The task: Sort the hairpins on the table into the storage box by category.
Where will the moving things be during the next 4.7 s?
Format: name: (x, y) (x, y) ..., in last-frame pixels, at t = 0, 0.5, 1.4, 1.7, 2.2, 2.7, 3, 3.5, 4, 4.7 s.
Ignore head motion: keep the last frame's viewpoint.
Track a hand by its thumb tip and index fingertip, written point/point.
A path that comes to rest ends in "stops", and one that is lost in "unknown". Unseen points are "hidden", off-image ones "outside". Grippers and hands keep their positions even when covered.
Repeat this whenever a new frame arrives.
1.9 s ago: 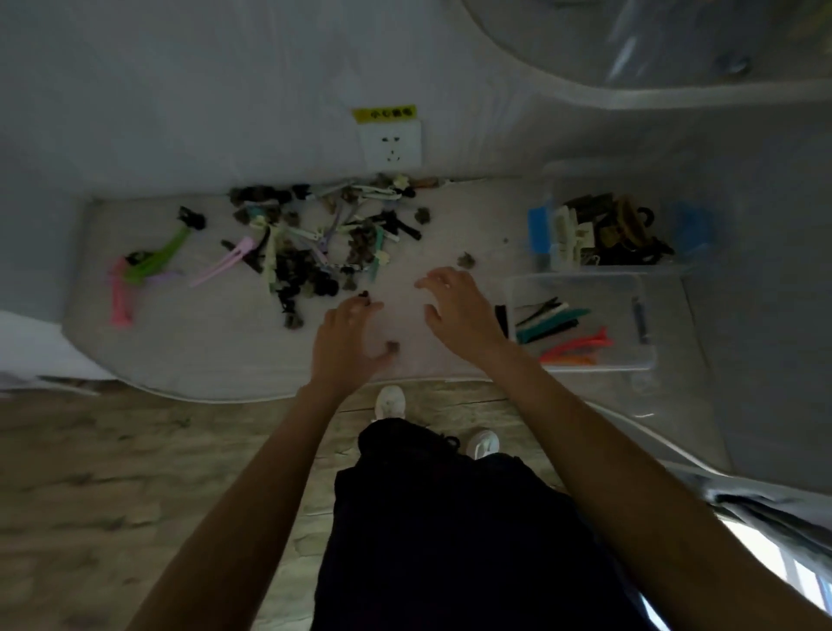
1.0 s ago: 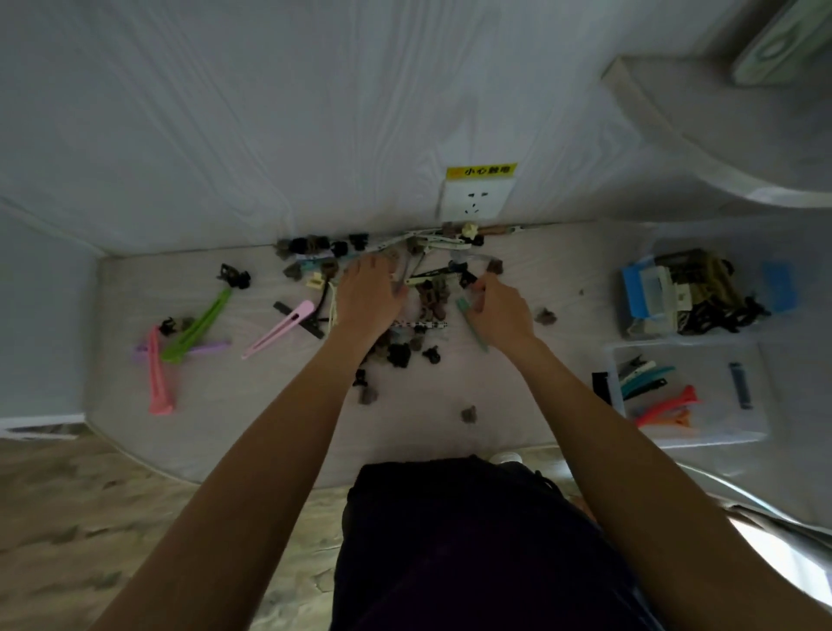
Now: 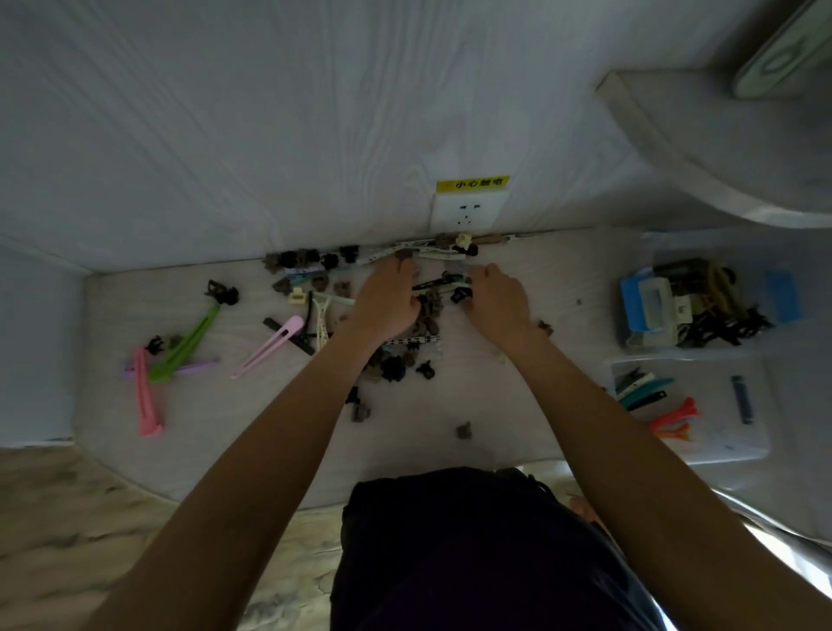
pale teal hair clip: (473, 300) (488, 283) (459, 292) (466, 280) hidden hidden hidden hidden hidden hidden
black slim hair clip: (474, 291) (478, 289) (456, 275) (460, 266) (458, 254) (493, 267) (641, 327) hidden hidden hidden
white slim hair clip: hidden (401, 286) (399, 252) (397, 256) (395, 253) (389, 226) (493, 252) (678, 358) (676, 397) hidden
left hand: (411, 293)/(411, 269) (399, 293)/(393, 282) (385, 267)/(371, 261) (380, 270)/(371, 251) (372, 270)/(369, 253) (388, 238)/(380, 235) (492, 266)/(477, 263) (677, 380)/(661, 392) (674, 406)/(674, 374) (395, 296)/(397, 266)
right hand: (467, 293)/(472, 273) (489, 295)/(498, 294) (476, 293)/(476, 273) (490, 275)/(482, 257) (478, 292)/(472, 282) (496, 277)/(498, 290) (638, 335)/(630, 343) (658, 432)/(650, 396) (732, 443)/(714, 428) (496, 287)/(480, 256)

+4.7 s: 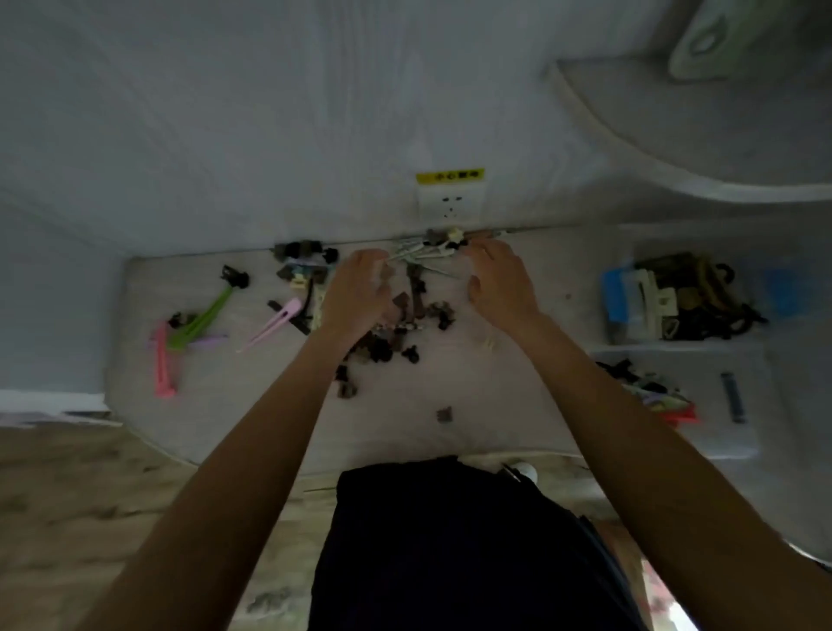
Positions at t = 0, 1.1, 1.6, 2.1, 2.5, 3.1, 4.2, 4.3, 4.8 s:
tan slim hair clip: (485, 234) (485, 234) (485, 234) (482, 235) (476, 251) (468, 274) (649, 399) (653, 405) hidden
left hand: (383, 282)/(387, 255) (381, 257)/(379, 254) (429, 240)/(429, 232) (460, 248)/(467, 232) (454, 255)/(465, 246) (446, 265)/(462, 248) (662, 381)/(667, 365) (655, 399)/(669, 375) (453, 364)/(451, 355)
right hand: (479, 276)/(466, 248) (445, 285)/(436, 276) (488, 289)/(480, 276) (497, 278)/(508, 273) (496, 297)/(515, 286) (520, 281)/(528, 291) (706, 426)/(697, 406) (730, 434)/(719, 420) (566, 402)/(551, 379)

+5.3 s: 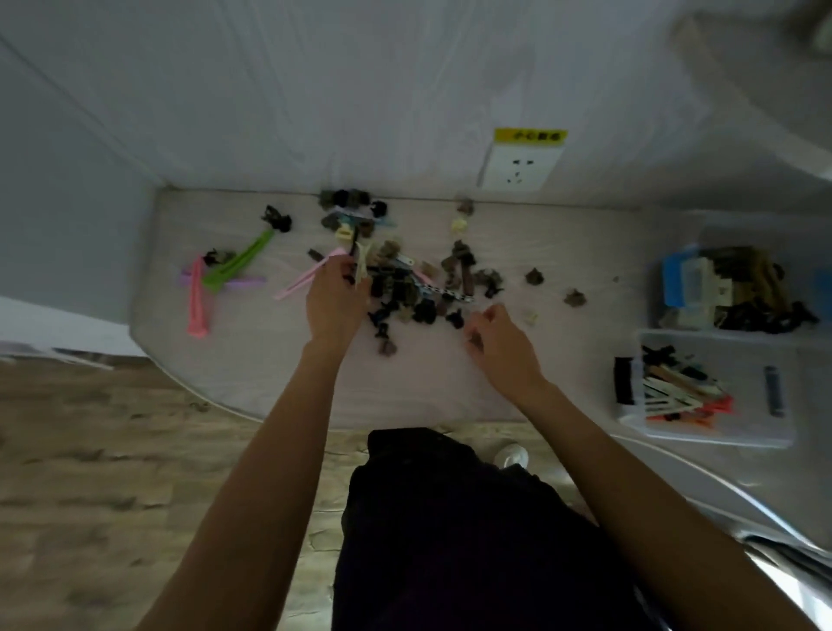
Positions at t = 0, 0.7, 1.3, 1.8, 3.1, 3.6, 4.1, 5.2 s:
light pink long hair clip: (302, 278) (302, 278) (302, 278) (302, 278) (340, 270) (337, 263) (335, 268) (678, 321)
cream long hair clip: (363, 260) (371, 267) (324, 274) (332, 284) (337, 257) (334, 255) (332, 257) (659, 309)
left hand: (365, 277)/(352, 269) (365, 285)/(364, 260) (316, 290)/(311, 265) (327, 294)/(315, 286) (342, 276)/(329, 249) (333, 271)/(327, 243) (324, 270)/(310, 256) (672, 341)/(655, 334)
right hand: (469, 341)/(470, 334) (438, 285)/(443, 278) (435, 248)/(444, 255) (433, 254)/(440, 250) (413, 271)/(415, 255) (428, 269)/(435, 262) (410, 269)/(418, 261) (697, 395)/(696, 379)

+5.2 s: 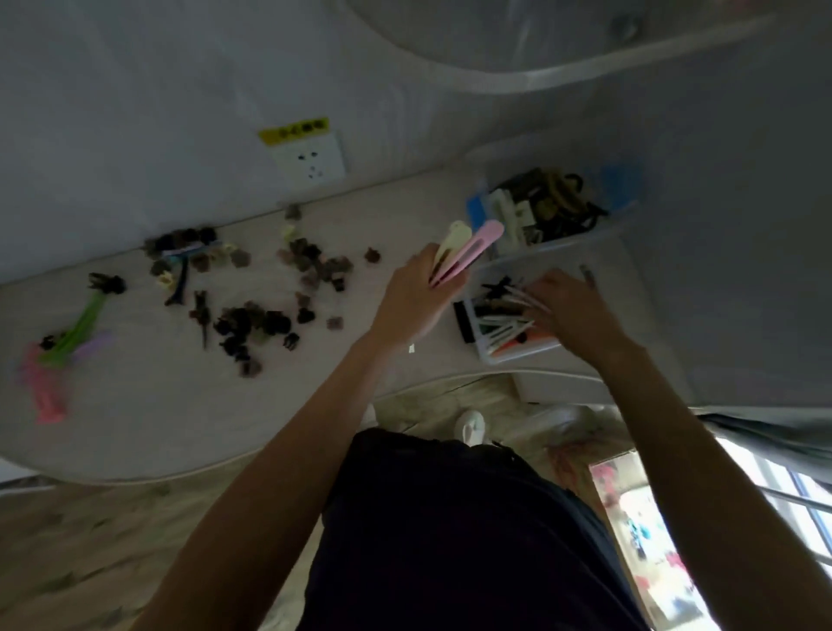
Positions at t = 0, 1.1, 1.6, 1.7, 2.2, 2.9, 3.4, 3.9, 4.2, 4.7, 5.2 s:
green long hair clip: (75, 333) (75, 333) (75, 333) (75, 333) (75, 333) (75, 333) (75, 333) (75, 333) (75, 333) (74, 329) (157, 307)
light pink long hair clip: (468, 252) (537, 274) (537, 274) (537, 274) (537, 274) (537, 274) (537, 274) hidden hidden hidden hidden
cream long hair clip: (449, 247) (535, 290) (535, 290) (535, 290) (535, 290) (535, 290) (535, 290) hidden hidden hidden hidden
curved black hair clip: (179, 282) (179, 282) (179, 282) (179, 282) (179, 282) (179, 282) (179, 282) (180, 271) (188, 297) (95, 314) (146, 302)
thin black hair clip: (202, 317) (202, 317) (202, 317) (200, 311) (187, 324) (225, 292) (220, 303) hidden hidden hidden hidden
brown slim hair clip: hidden hidden (308, 264) (306, 262) (296, 251) (287, 244) (236, 266) (190, 206) hidden hidden hidden
light blue slim hair clip: (186, 254) (186, 254) (186, 254) (186, 254) (186, 254) (186, 254) (186, 254) (186, 254) (177, 254) (230, 262) (248, 266)
left hand: (463, 272)/(452, 271) (338, 342)/(339, 332) (209, 342)/(193, 328) (216, 331)/(202, 322) (179, 343)/(177, 326) (203, 304)/(213, 298) (234, 295)/(225, 280) (172, 278)/(168, 276) (181, 312)/(176, 304) (96, 322)/(92, 312) (140, 308)/(136, 306)
right hand: (526, 310)/(527, 297) (436, 306)/(426, 302) (315, 295)/(315, 292) (310, 288)/(316, 282) (310, 260)/(307, 257) (293, 252)/(303, 242) (231, 274)/(248, 288) (193, 229)/(202, 228) (189, 235)/(195, 237) (232, 270)/(231, 251) (243, 273)/(260, 272)

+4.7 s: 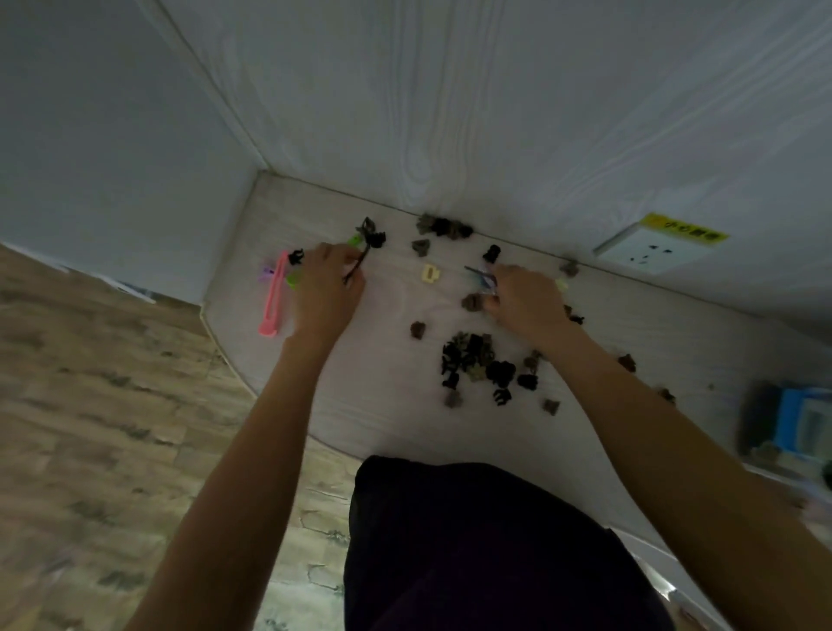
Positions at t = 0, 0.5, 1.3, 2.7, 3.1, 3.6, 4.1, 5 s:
coral pink long hair clip: (274, 295) (274, 295) (274, 295) (274, 295) (279, 280) (360, 328) (549, 398) (778, 511)
purple long hair clip: (269, 271) (269, 271) (269, 271) (269, 271) (298, 276) (395, 318) (664, 449) (768, 559)
green long hair clip: (325, 260) (394, 277) (774, 504) stops
curved black hair clip: (356, 263) (398, 275) (804, 523) hidden hidden hidden hidden hidden
light blue slim hair clip: (484, 278) (511, 305) (801, 541) hidden hidden hidden hidden hidden
left hand: (355, 273)/(353, 258) (392, 280)/(387, 273) (808, 530)/(797, 508) (319, 355)/(288, 325) (276, 306)/(260, 274) (343, 347)/(353, 317) (544, 422)/(553, 397) (646, 480)/(651, 462)
right hand: (485, 291)/(489, 268) (509, 313)/(517, 316) (796, 552)/(795, 528) (454, 400)/(442, 362) (341, 319)/(322, 287) (422, 352)/(418, 337) (714, 485)/(704, 466) (772, 557)/(764, 524)

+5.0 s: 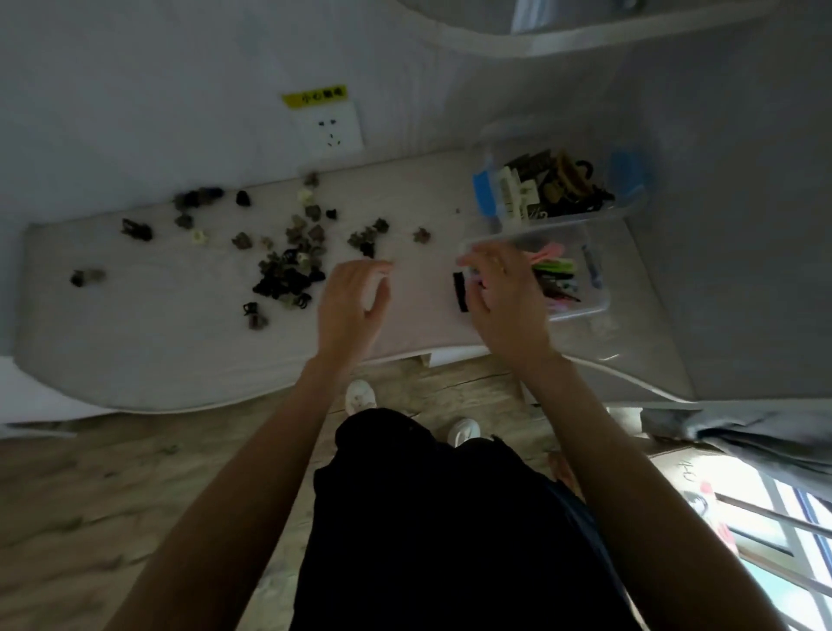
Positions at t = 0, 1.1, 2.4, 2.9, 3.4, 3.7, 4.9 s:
handful of small claw clips: hidden (291, 264) (291, 264) (303, 272) (311, 239) (433, 176) hidden
left hand: (385, 277)/(388, 266) (171, 262)/(150, 244) (237, 268)/(219, 240) (302, 293)/(293, 261) (317, 258)/(305, 218) (438, 201)/(436, 156) (312, 277)/(250, 242)
right hand: (474, 275)/(466, 258) (299, 198)/(308, 182) (318, 280)/(332, 236) (304, 285)/(307, 250) (312, 246)/(315, 223) (447, 188)/(447, 161) (361, 269)/(359, 211)

